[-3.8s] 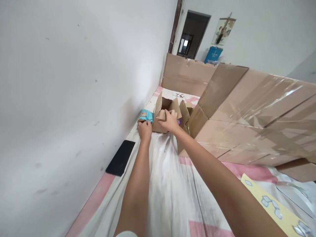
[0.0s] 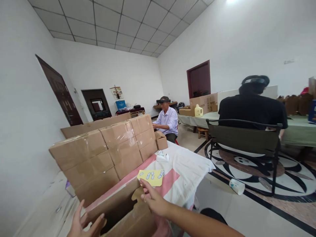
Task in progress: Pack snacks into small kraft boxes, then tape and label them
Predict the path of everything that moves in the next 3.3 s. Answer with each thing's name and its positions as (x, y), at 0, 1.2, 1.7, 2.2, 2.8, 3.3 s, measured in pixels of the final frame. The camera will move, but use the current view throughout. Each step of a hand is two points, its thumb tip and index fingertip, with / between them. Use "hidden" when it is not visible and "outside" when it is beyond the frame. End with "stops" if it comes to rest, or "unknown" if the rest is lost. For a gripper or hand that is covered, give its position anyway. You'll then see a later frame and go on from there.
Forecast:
small kraft box: (121, 214) (114, 230) outside (112, 230) stops
left hand: (99, 211)/(87, 200) outside/(114, 225) outside outside/(112, 231) outside/(111, 234) outside/(110, 233)
right hand: (141, 199)/(140, 179) (166, 163)/(164, 160) (165, 161)/(165, 157) (163, 158)/(164, 159) stops

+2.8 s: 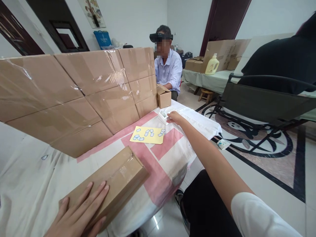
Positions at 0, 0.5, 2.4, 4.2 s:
small kraft box: (108, 188) (108, 186) hidden (120, 181)
right hand: (165, 115)/(168, 115) (167, 115)/(169, 116) (167, 122)/(167, 122) (167, 119)/(166, 121)

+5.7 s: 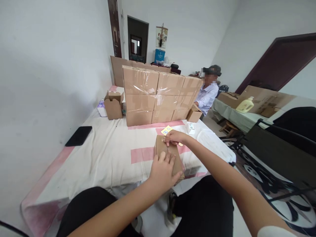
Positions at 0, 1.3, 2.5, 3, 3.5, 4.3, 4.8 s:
small kraft box: (168, 155) (168, 157) (168, 157) (160, 155) (161, 154) (153, 158) (155, 154)
strip of clear tape: (166, 144) (167, 147) (180, 151) stops
small blue-edged white label: hidden hidden hidden (189, 138) (189, 138) (189, 139) (182, 151)
left hand: (182, 172)/(175, 156) (181, 173)/(174, 157) (182, 179)/(175, 158) (151, 169)/(157, 147) (156, 171)/(162, 153) (143, 167)/(154, 156) (143, 162)/(155, 153)
right hand: (166, 142)/(169, 145) (162, 146)/(172, 142) (210, 154)/(211, 152) (189, 140)/(184, 138) (184, 143)/(178, 141) (184, 140)/(186, 140) (173, 155)/(174, 155)

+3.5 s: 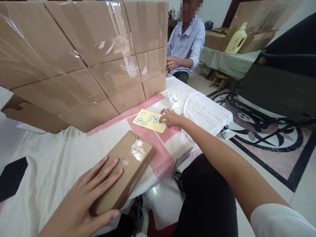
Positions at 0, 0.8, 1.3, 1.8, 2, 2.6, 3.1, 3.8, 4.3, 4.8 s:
small kraft box: (123, 170) (112, 181) (114, 173) (115, 175) (116, 171) (110, 178) (108, 173) (109, 174) stops
small blue-edged white label: (163, 123) (164, 124) (151, 158) (151, 157) (150, 158) (145, 170) (144, 172) (144, 177) stops
left hand: (119, 205)/(122, 170) (95, 208)/(110, 180) (90, 202)/(109, 177) (91, 201)/(108, 178) (87, 204)/(106, 179) (139, 196)/(113, 174) (146, 172)/(120, 178) (140, 175)/(121, 180) (139, 176)/(121, 180) (140, 176)/(118, 182)
right hand: (167, 123)/(160, 123) (164, 123)/(166, 122) (147, 158)/(151, 156) (145, 157)/(149, 154) (144, 158)/(148, 155) (141, 167)/(135, 155) (139, 169)/(137, 157) (142, 178)/(140, 158) (138, 170)/(142, 159) (140, 173)/(140, 160)

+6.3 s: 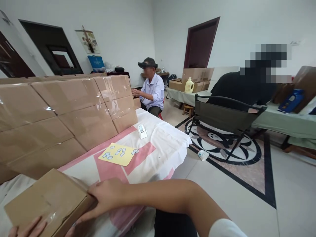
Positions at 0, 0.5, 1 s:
small kraft box: (52, 205) (51, 201) (117, 155)
right hand: (69, 233)/(89, 200) (66, 227)/(86, 197) (122, 179)/(139, 164)

